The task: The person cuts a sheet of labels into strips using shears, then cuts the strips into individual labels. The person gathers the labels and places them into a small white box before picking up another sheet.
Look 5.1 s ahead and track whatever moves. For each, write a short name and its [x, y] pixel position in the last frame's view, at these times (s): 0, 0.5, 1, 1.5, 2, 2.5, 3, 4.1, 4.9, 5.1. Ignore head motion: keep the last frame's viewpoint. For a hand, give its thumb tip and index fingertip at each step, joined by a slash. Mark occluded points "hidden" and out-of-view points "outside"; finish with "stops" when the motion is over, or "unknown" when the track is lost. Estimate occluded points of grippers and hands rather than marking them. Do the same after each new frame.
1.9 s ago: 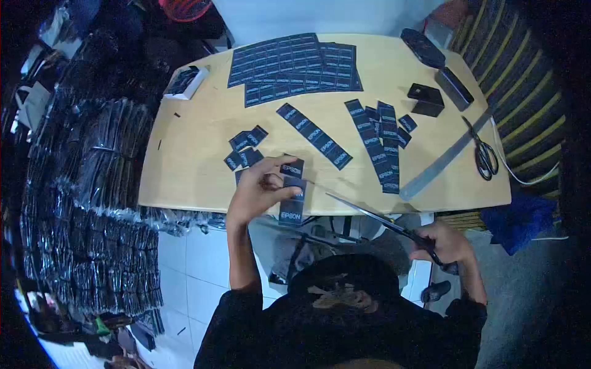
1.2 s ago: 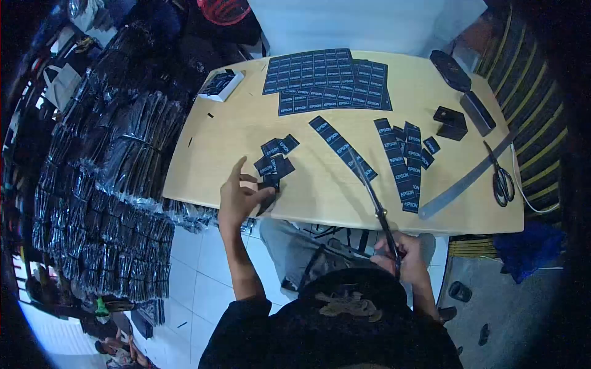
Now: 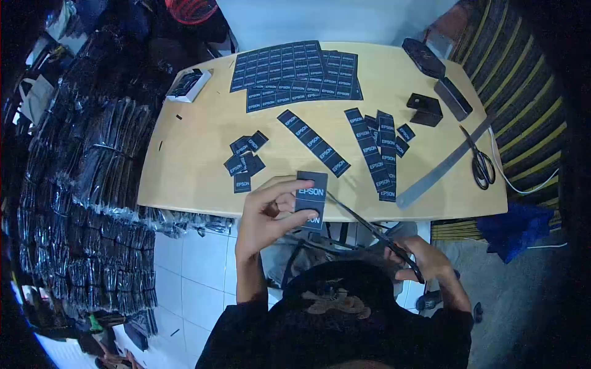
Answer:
large black-handled shears: [380, 236] [379, 239] [377, 239] [375, 239] [373, 238] [375, 237] [379, 229] [361, 172] [349, 186] [348, 200]
short black EPSON label strip: [310, 200] [319, 215] [326, 219] [326, 221] [327, 222] [324, 220] [253, 169] hidden hidden hidden
long black EPSON label strip: [314, 143] [314, 143] [314, 143] [314, 143] [314, 143] [314, 143] [314, 143] [322, 206] [348, 221] [340, 219]
left hand: [311, 214]/[305, 181] [316, 233]/[322, 199] [325, 237]/[329, 202] [324, 238]/[331, 204] [325, 239]/[331, 204] [323, 238]/[329, 200] [259, 176]/[257, 157] [319, 234]/[331, 218] [334, 231]/[331, 200] [338, 215]/[333, 191]
right hand: [391, 282]/[391, 257] [394, 276]/[395, 257] [391, 273]/[395, 257] [391, 274]/[395, 259] [390, 272]/[398, 259] [388, 266]/[400, 256] [395, 265]/[405, 255] [359, 209]/[355, 216] [347, 235]/[349, 228] [351, 260]/[355, 245]

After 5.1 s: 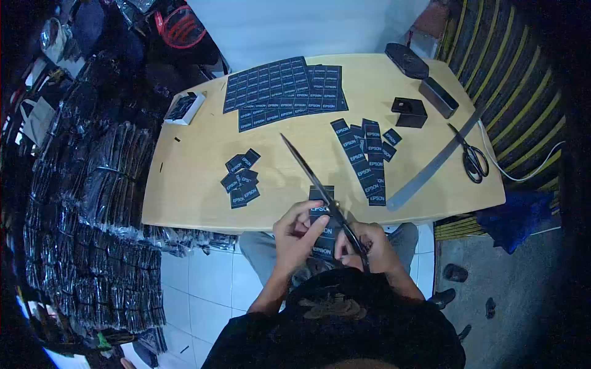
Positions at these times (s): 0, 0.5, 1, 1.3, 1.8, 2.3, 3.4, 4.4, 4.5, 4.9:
large black-handled shears: [332, 207] [377, 244] [380, 246] [379, 248] [377, 247] [377, 247] [377, 236] [327, 161] [321, 165] [310, 175]
long black EPSON label strip: [322, 224] [306, 212] [316, 225] [322, 228] [323, 230] [324, 230] [260, 220] [305, 224] [304, 226] [300, 232]
single black EPSON label: hidden hidden hidden hidden hidden hidden [271, 183] [305, 207] [304, 209] [308, 217]
left hand: [326, 222]/[318, 200] [314, 223]/[304, 189] [319, 243]/[320, 205] [326, 251]/[330, 210] [329, 247]/[334, 209] [327, 250]/[333, 210] [270, 194]/[261, 163] [311, 232]/[310, 199] [310, 234]/[310, 199] [306, 241]/[308, 203]
right hand: [338, 262]/[342, 249] [394, 288]/[392, 259] [402, 288]/[397, 264] [402, 286]/[400, 264] [402, 282]/[403, 264] [401, 282]/[403, 264] [396, 270]/[403, 260] [321, 213]/[321, 197] [321, 221]/[320, 200] [312, 229]/[314, 213]

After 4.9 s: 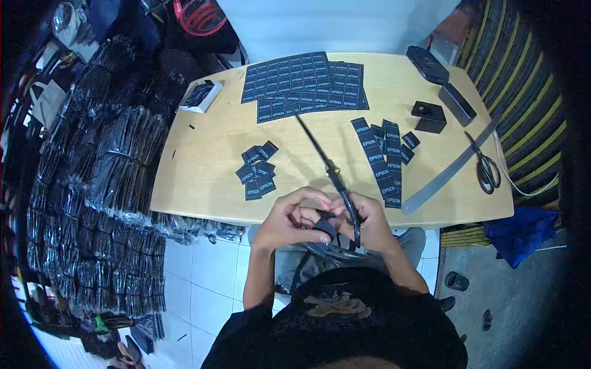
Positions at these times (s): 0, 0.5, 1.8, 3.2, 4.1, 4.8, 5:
large black-handled shears: [332, 173] [322, 117] [384, 211] [385, 246] [391, 234] [364, 170] [365, 174]
long black EPSON label strip: [324, 231] [300, 236] [315, 200] [335, 235] [285, 212] [344, 222] [341, 222]
single black EPSON label: [327, 215] [328, 160] [288, 166] stops
left hand: [324, 239]/[329, 201] [305, 231]/[290, 213] [313, 203]/[300, 179] [337, 246]/[348, 215] [290, 195]/[282, 169] [344, 235]/[333, 196] [345, 228]/[345, 205]
right hand: [330, 227]/[333, 211] [335, 163]/[345, 156] [396, 267]/[396, 237] [410, 285]/[412, 267] [404, 270]/[412, 261] [348, 221]/[359, 225] [357, 230]/[365, 231]

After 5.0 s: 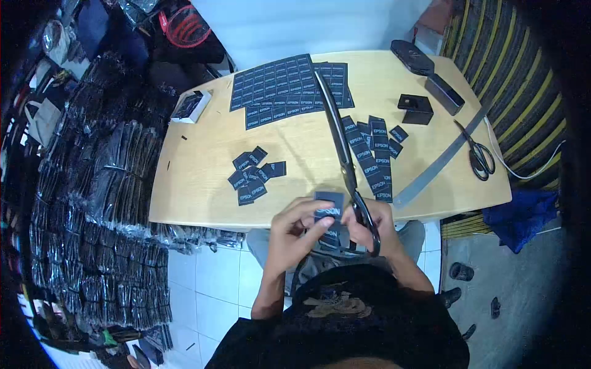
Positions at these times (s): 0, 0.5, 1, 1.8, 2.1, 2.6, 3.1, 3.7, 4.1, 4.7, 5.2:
large black-handled shears: [347, 171] [380, 242] [373, 245] [373, 246] [373, 246] [372, 244] [373, 245] [380, 241] [380, 229] [334, 170] [332, 175]
long black EPSON label strip: [328, 220] [306, 217] [317, 239] [321, 240] [322, 240] [322, 241] [321, 241] [306, 243] [265, 206] [287, 192] [264, 186]
left hand: [332, 226]/[331, 203] [311, 226]/[307, 190] [318, 250]/[327, 213] [322, 251]/[334, 215] [323, 252]/[334, 214] [324, 250]/[337, 214] [323, 249]/[335, 213] [314, 240]/[318, 199] [269, 198]/[255, 163] [289, 184]/[269, 154] [262, 184]/[245, 160]
right hand: [344, 227]/[352, 227] [402, 287]/[392, 258] [403, 287]/[397, 264] [403, 285]/[397, 264] [402, 285]/[398, 263] [403, 286]/[398, 264] [399, 279]/[401, 264] [400, 276]/[406, 259] [385, 271]/[392, 259] [326, 219]/[333, 206] [327, 227]/[333, 212]

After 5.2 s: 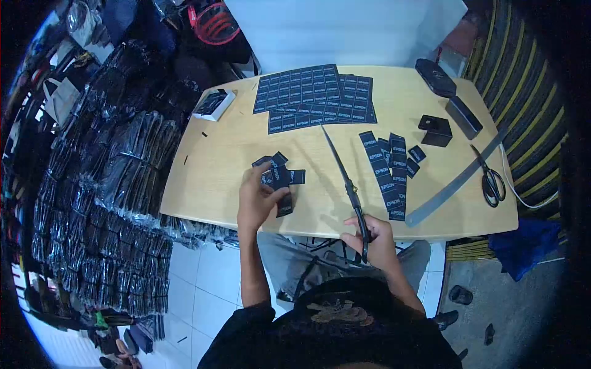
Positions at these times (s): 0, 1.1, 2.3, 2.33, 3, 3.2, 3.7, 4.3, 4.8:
large black-handled shears: [351, 189] [386, 240] [377, 259] [377, 259] [382, 255] [386, 248] [393, 249] [417, 216] [392, 189]
long black EPSON label strip: [283, 192] [318, 205] [338, 240] [338, 240] [330, 234] [303, 206] hidden hidden hidden
long black EPSON label strip: [380, 170] [380, 170] [380, 170] [380, 170] [380, 170] [380, 170] [380, 170] [376, 166] [371, 238]
single black EPSON label: hidden hidden hidden hidden hidden [302, 212] [293, 196] stops
left hand: [281, 190]/[266, 165] [320, 216]/[313, 190] [332, 258]/[342, 227] [333, 258]/[343, 227] [325, 242]/[332, 215] [307, 208]/[305, 191] [274, 176]/[262, 164] [376, 188]/[380, 171] [370, 272]/[374, 229]
right hand: [341, 239]/[348, 225] [395, 289]/[395, 263] [401, 298]/[403, 279] [401, 298]/[403, 279] [397, 286]/[407, 276] [401, 285]/[411, 275] [400, 287]/[408, 280] [400, 263]/[404, 257] [376, 227]/[374, 229]

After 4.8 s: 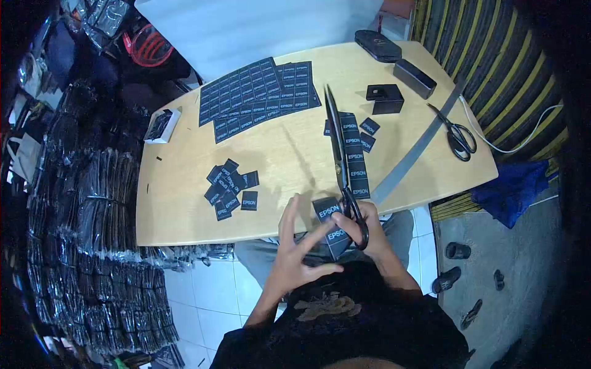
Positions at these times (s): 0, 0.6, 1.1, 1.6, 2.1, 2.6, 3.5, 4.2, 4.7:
large black-handled shears: [343, 171] [334, 188] [359, 209] [372, 237] [366, 239] [368, 237] [372, 234] [320, 182] [339, 191]
long black EPSON label strip: [332, 226] [323, 221] [300, 200] [298, 216] [312, 229] [315, 231] [286, 218] [304, 227] [290, 213]
single black EPSON label: hidden hidden hidden hidden hidden hidden [288, 194] [267, 176] [267, 176]
left hand: [340, 261]/[332, 218] [308, 224]/[317, 204] [306, 217]/[294, 181] [304, 235]/[294, 187] [311, 251]/[315, 201] [314, 251]/[318, 203] [292, 229]/[289, 186] [311, 232]/[289, 179] [298, 223]/[284, 202]
right hand: [334, 214]/[334, 217] [326, 231]/[336, 229] [365, 270]/[356, 238] [403, 282]/[399, 254] [397, 277]/[394, 256] unknown

